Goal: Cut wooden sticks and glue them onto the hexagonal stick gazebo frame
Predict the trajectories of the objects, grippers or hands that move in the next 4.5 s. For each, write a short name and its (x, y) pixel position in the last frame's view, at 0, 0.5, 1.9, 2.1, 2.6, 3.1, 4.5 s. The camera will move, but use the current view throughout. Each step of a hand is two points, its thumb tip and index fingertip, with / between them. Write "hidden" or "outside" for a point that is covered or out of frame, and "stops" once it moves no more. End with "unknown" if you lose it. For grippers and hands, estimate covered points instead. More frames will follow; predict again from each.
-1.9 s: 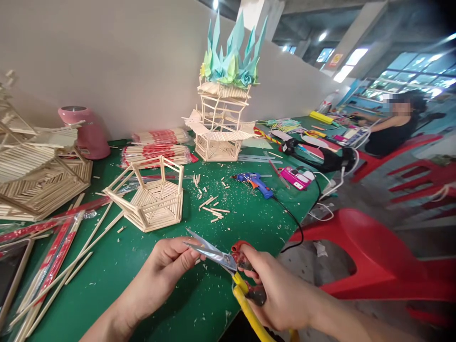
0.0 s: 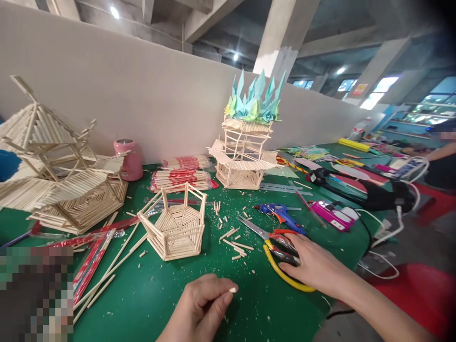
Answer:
hexagonal stick gazebo frame: (177, 224) (177, 224) (184, 228) stops
short wooden stick: (232, 290) (212, 292) (189, 231) (188, 226) (185, 224) (187, 229) (189, 232)
left hand: (229, 292)/(238, 294) (222, 294)/(227, 315) (180, 237)/(179, 244) (182, 234)/(182, 244) (181, 232)/(183, 232) (183, 235)/(184, 234) (188, 235)/(188, 234)
right hand: (283, 256)/(280, 240) (217, 290)/(206, 289) (206, 229)/(200, 228) (204, 224)/(197, 223) (200, 220)/(191, 221) (204, 225)/(196, 226) (204, 234)/(195, 230)

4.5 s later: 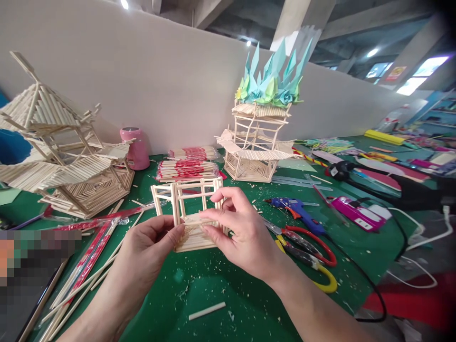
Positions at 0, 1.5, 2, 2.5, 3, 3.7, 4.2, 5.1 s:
short wooden stick: (192, 221) (198, 226) (199, 228) (195, 226) stops
right hand: (210, 225)/(199, 220) (213, 231)/(222, 228) (214, 226)/(217, 229) stops

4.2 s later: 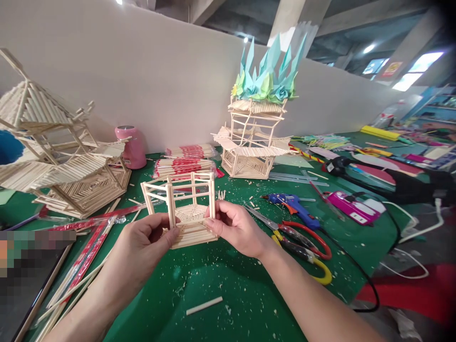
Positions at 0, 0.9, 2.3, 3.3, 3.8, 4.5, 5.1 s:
blue hot glue gun: (290, 204) (290, 204) (290, 204) (290, 204) (290, 204) (294, 204) (315, 198)
hexagonal stick gazebo frame: (185, 210) (185, 210) (185, 210) (185, 213) (186, 217) (186, 217) (180, 219)
short wooden stick: (192, 222) (192, 222) (193, 224) hidden hidden (181, 246) (173, 246)
left hand: (185, 227)/(185, 224) (185, 230)/(186, 224) (186, 227)/(185, 228) (191, 253)/(199, 240) (180, 263)/(184, 260) (180, 252)/(184, 253) (172, 255)/(179, 253)
right hand: (205, 223)/(209, 223) (206, 220)/(210, 224) (208, 226)/(205, 217) (203, 238)/(205, 240) (244, 217)/(242, 216) (302, 217)/(304, 214) (323, 216)/(313, 212)

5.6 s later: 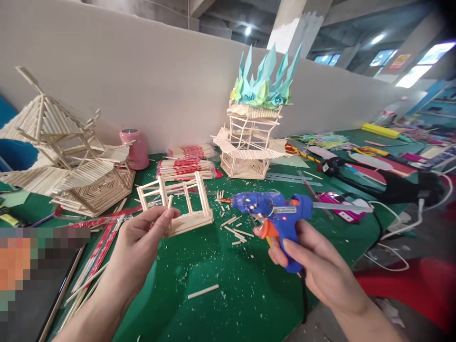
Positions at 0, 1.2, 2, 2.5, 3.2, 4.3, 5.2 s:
blue hot glue gun: (274, 214) (260, 276) (247, 279) (245, 280) (245, 280) (238, 293) (231, 299)
hexagonal stick gazebo frame: (180, 205) (187, 223) stops
short wooden stick: (170, 204) (186, 285) (178, 288) (178, 289) (179, 290) (160, 293) (157, 290)
left hand: (174, 210)/(177, 215) (177, 301)/(188, 286) (165, 296)/(177, 290) (166, 298)/(179, 292) (167, 300)/(179, 295) (162, 288)/(167, 301) (156, 282)/(170, 283)
right hand: (285, 236)/(272, 230) (278, 302)/(283, 324) (262, 305)/(255, 308) (260, 305)/(253, 306) (260, 304)/(250, 304) (256, 316)/(245, 317) (248, 324)/(236, 321)

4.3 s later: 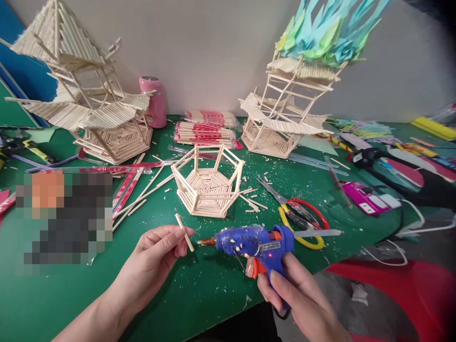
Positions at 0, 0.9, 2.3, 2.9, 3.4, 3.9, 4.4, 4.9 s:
blue hot glue gun: (259, 246) (252, 249) (312, 196) (303, 192) stops
hexagonal stick gazebo frame: (209, 182) (209, 182) (209, 182) (209, 182) (209, 182) (209, 182) (209, 182) (212, 171)
short wooden stick: (185, 233) (182, 230) (196, 241) (213, 246) (211, 249) (208, 246) (206, 243) (209, 209)
left hand: (187, 229)/(190, 241) (182, 223)/(192, 228) (204, 240)/(205, 255) (222, 242)/(215, 259) (212, 250)/(201, 261) (208, 252)/(207, 267) (198, 206)/(201, 210) (210, 178)/(204, 193)
right hand: (272, 267)/(259, 266) (264, 271)/(249, 268) (313, 210)/(309, 211) (236, 257)/(226, 252) (226, 246)/(212, 244) (217, 241)/(220, 250) (217, 235)/(220, 246) (229, 201)/(227, 208)

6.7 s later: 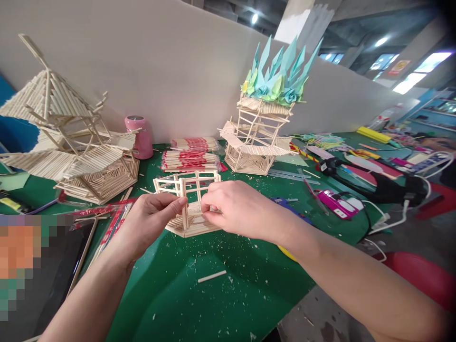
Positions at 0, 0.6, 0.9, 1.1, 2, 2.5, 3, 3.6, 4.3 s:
left hand: (188, 198)/(179, 218) (188, 198)/(181, 218) (188, 198)/(181, 217) (188, 196)/(181, 215) (190, 192)/(184, 200) (185, 193)/(181, 204) (185, 191)/(178, 209) (185, 191)/(179, 208) (180, 191)/(175, 214)
right hand: (211, 209)/(216, 220) (213, 210)/(218, 222) (213, 208)/(211, 218) (212, 206)/(209, 214) (206, 203)/(203, 205) (208, 199)/(202, 208) (208, 200)/(203, 208) (215, 196)/(216, 195) (212, 220)/(209, 211)

